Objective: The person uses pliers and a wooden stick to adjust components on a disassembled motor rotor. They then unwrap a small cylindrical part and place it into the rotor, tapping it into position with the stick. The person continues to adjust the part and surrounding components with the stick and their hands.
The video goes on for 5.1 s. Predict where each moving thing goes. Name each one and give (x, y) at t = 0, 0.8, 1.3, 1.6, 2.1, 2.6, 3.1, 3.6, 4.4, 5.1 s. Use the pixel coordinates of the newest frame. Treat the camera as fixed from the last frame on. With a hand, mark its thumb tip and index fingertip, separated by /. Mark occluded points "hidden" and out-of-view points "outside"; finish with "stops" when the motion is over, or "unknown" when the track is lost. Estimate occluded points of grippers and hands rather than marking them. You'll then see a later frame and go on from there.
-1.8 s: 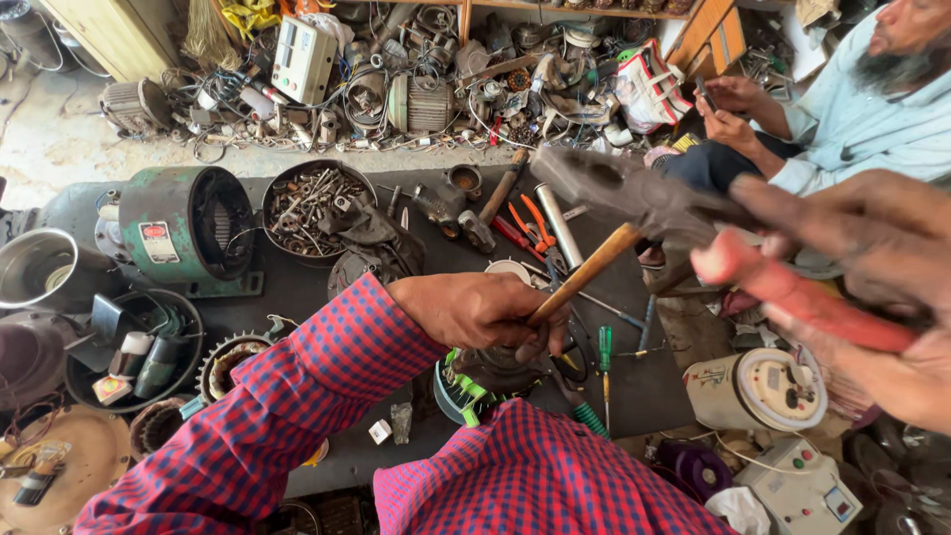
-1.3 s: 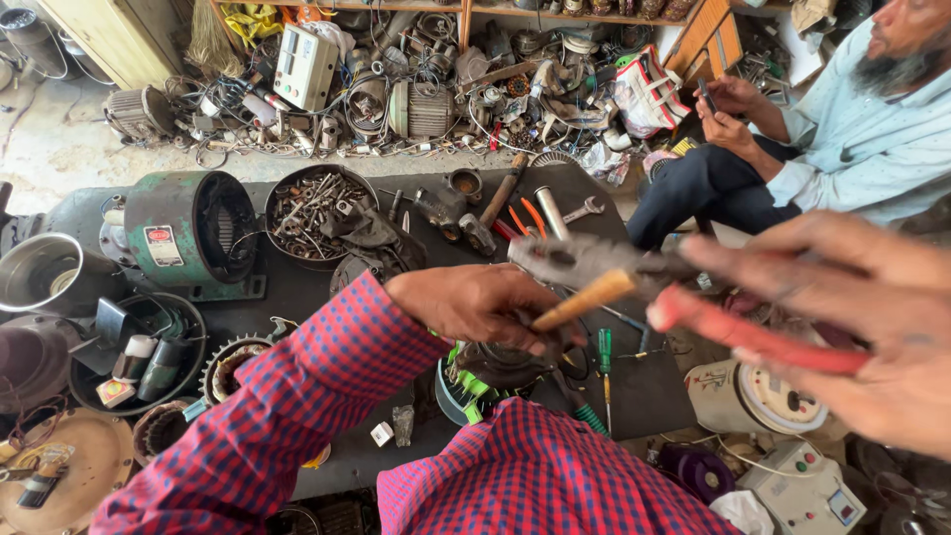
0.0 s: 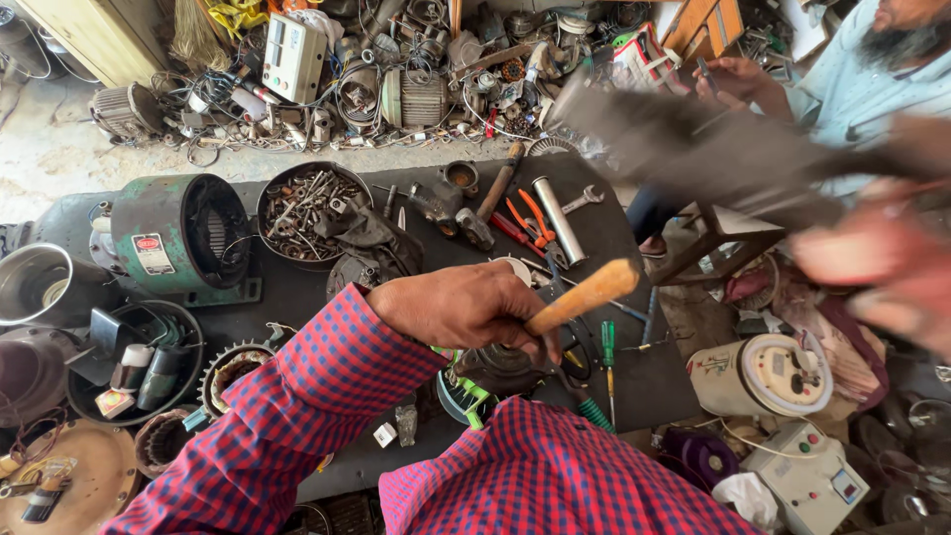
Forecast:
red-handled combination pliers: (825, 201) (725, 244) (739, 229) (751, 221) (773, 206) (712, 249) (720, 240) (790, 178) (705, 221) (734, 214)
wooden stick: (572, 303) (560, 294) (548, 280) (569, 290) (577, 271) (583, 291) (560, 284) (562, 273) (549, 269) (565, 286)
left hand: (535, 358)/(553, 355) (521, 349)/(546, 353) (532, 344)/(555, 341) (542, 351)/(559, 345) (546, 334)/(557, 326) (555, 336)/(561, 321) (551, 329)/(551, 316) (548, 322)/(550, 311) (543, 316)/(543, 306) (551, 329)/(557, 313)
right hand: (801, 289)/(779, 206) (755, 291)/(726, 215) (767, 291)/(749, 205) (765, 282)/(740, 194) (817, 279)/(783, 208) (784, 302)/(758, 236) (797, 297)/(769, 227) (802, 277)/(776, 193) (781, 290)/(762, 197) (785, 281)/(767, 178)

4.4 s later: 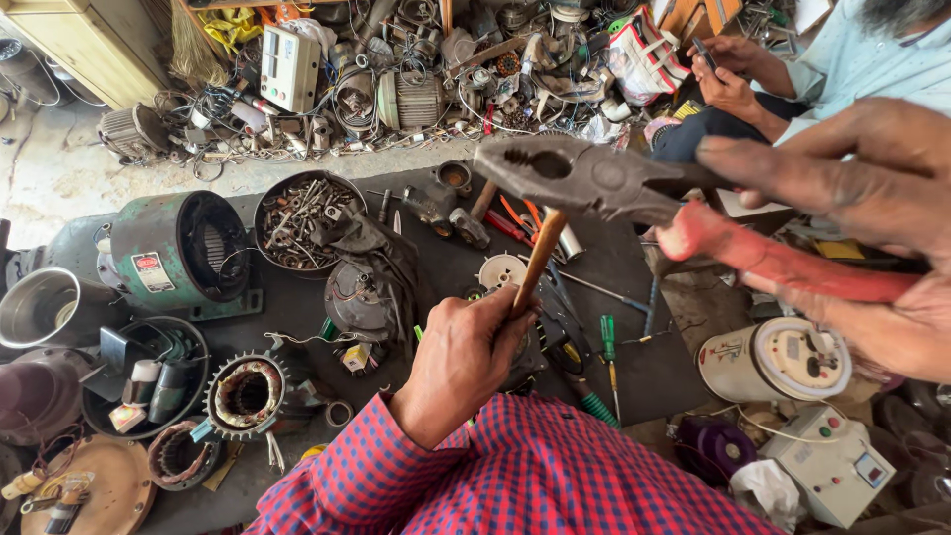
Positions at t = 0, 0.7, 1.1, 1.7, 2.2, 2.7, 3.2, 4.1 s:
red-handled combination pliers: (687, 211) (712, 203) (714, 202) (724, 196) (712, 192) (711, 159) (650, 195) (665, 170)
wooden stick: (535, 267) (550, 284) (546, 260) (540, 249) (535, 256) (529, 258) (545, 259) (499, 267)
left hand: (531, 315)/(531, 305) (538, 328)/(544, 312) (541, 318)/(542, 307) (545, 318)/(522, 298) (546, 327)/(517, 309) (541, 318)/(515, 304) (546, 316)/(518, 299) (532, 309)/(506, 304)
right hand: (768, 278)/(741, 184) (769, 269)/(742, 165) (789, 254)/(756, 145) (800, 257)/(761, 147) (781, 254)/(744, 147) (761, 238)/(720, 127) (735, 248)/(687, 141) (737, 226)/(706, 123)

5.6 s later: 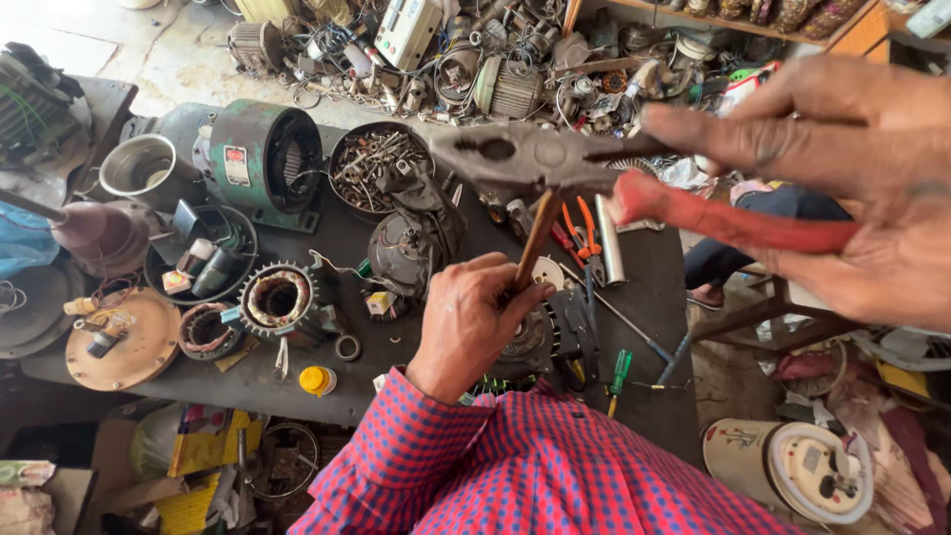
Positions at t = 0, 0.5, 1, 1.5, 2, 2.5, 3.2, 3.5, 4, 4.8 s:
red-handled combination pliers: (632, 178) (628, 166) (612, 170) (650, 117) (625, 174) (594, 197) (596, 208) (628, 165) (594, 224) (638, 189)
wooden stick: (530, 250) (505, 243) (496, 238) (513, 253) (514, 256) (513, 262) (510, 268) (510, 264) (513, 288) (505, 260)
left hand: (550, 288)/(526, 289) (535, 281)/(514, 286) (521, 278)/(520, 245) (531, 296)/(519, 288) (534, 303)/(519, 294) (533, 302)/(519, 292) (531, 307)/(522, 295) (535, 306)/(514, 302) (534, 309)/(507, 313) (538, 303)/(524, 298)
right hand: (745, 217)/(676, 126) (717, 222)/(659, 108) (692, 225)/(633, 117) (709, 222)/(649, 113) (721, 224)/(654, 116) (704, 241)/(623, 145) (699, 229)/(618, 149) (740, 215)/(674, 110) (693, 237)/(603, 153) (734, 216)/(678, 119)

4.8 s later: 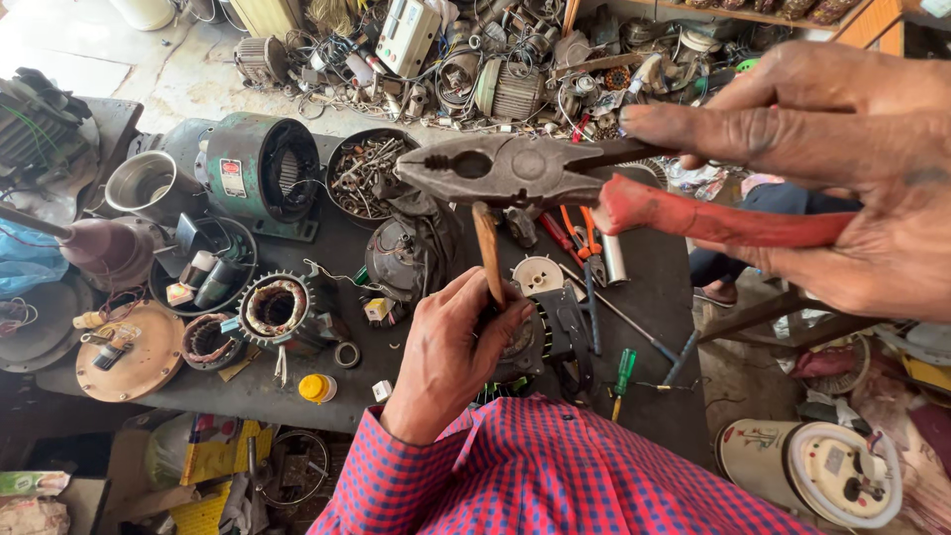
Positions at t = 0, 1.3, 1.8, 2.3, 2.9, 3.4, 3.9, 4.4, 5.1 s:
red-handled combination pliers: (617, 186) (676, 257) (696, 218) (678, 229) (694, 219) (654, 246) (660, 208) (654, 224) (582, 189)
wooden stick: (490, 263) (526, 299) (535, 293) (546, 313) (444, 291) (514, 315) (488, 282) (459, 276) (460, 263)
left hand: (525, 306)/(511, 301) (539, 323)/(545, 293) (533, 332)/(544, 302) (553, 333)/(551, 292) (493, 312)/(484, 254) (520, 326)/(500, 295) (513, 316)/(492, 270) (497, 315)/(493, 247) (493, 310)/(501, 267)
right hand: (719, 211)/(651, 112) (727, 251)/(710, 184) (750, 189)/(763, 196) (744, 263)/(686, 172) (766, 262)/(715, 192) (719, 264)/(685, 158) (715, 257)/(679, 150) (714, 268)/(683, 148) (691, 225)/(623, 116)

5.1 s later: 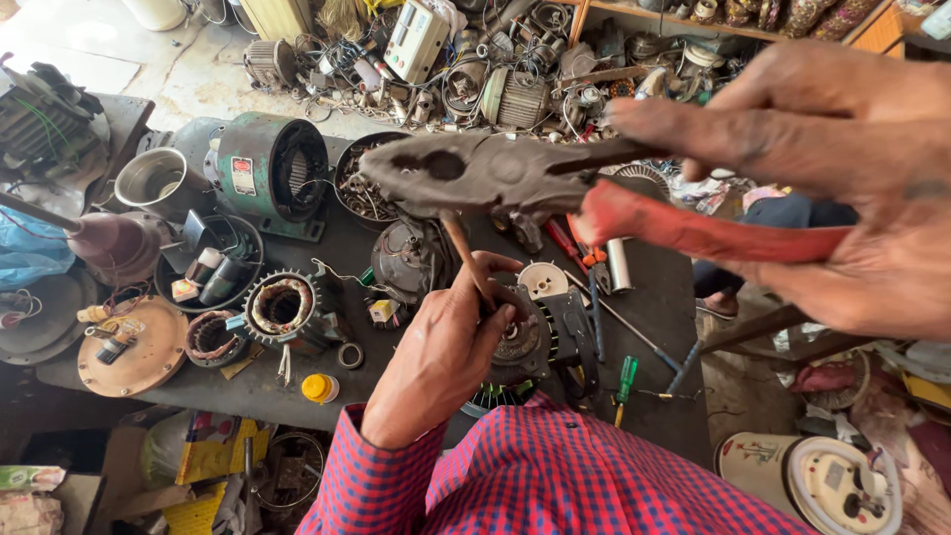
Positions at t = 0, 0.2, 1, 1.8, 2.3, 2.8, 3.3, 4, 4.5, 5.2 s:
red-handled combination pliers: (599, 193) (616, 202) (641, 332) (620, 424) (610, 440) (601, 423) (598, 395) (745, 355) (789, 268) (916, 186)
wooden stick: (471, 265) (466, 266) (352, 235) (328, 293) (341, 272) (395, 188) (482, 198) (547, 257) (565, 266) (570, 274)
left hand: (503, 312)/(511, 270) (504, 308)/(514, 265) (409, 255)/(374, 193) (364, 295)/(360, 270) (379, 281)/(378, 258) (448, 226)/(454, 180) (524, 258)/(527, 231) (552, 307)/(554, 287) (555, 312)/(549, 294) (558, 314)/(560, 288)
right hand: (705, 231)/(643, 121) (728, 228)/(653, 120) (659, 384)/(664, 323) (597, 415)/(614, 404) (591, 437)/(610, 416) (596, 429)/(610, 381) (598, 428)/(627, 395) (723, 424)/(747, 381) (776, 366)/(774, 239) (779, 330)/(773, 181)

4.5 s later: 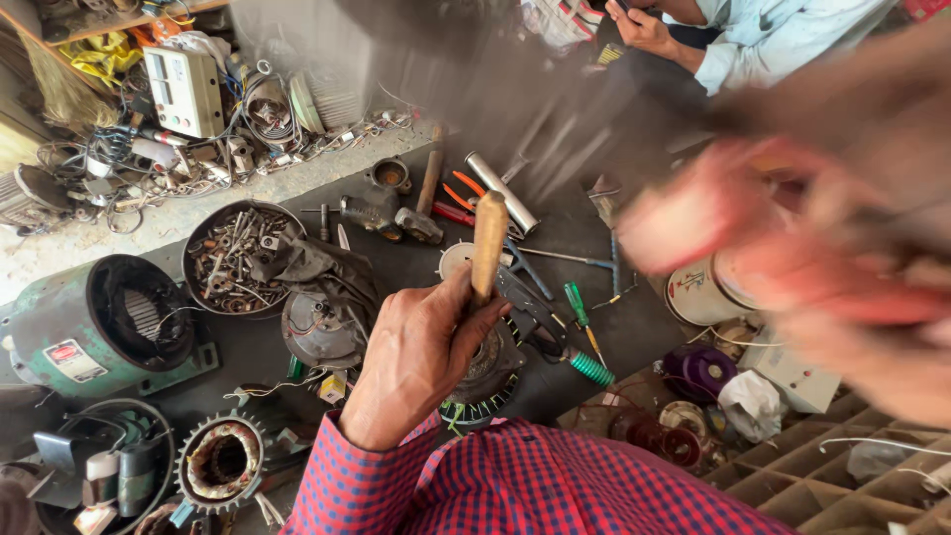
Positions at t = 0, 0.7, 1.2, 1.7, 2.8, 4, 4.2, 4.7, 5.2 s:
red-handled combination pliers: (684, 171) (757, 55) (636, 172) (599, 228) (613, 276) (585, 266) (568, 310) (555, 317) (551, 307)
wooden stick: (484, 260) (493, 264) (450, 255) (468, 332) (494, 323) (281, 341) (369, 383) (401, 406) (403, 393)
left hand: (502, 308)/(486, 294) (505, 307)/(492, 282) (485, 308)/(484, 281) (494, 347)/(503, 333) (504, 355)/(511, 326) (317, 371)/(312, 361) (376, 410)/(351, 391) (424, 430)/(376, 403) (417, 391)/(380, 375)
right hand: (714, 256)/(662, 157) (705, 231)/(639, 109) (747, 248)/(697, 145) (727, 286)/(660, 167) (666, 327)/(595, 251) (618, 303)/(601, 247) (586, 330)/(567, 284) (545, 316)/(523, 285) (551, 304)/(532, 267)

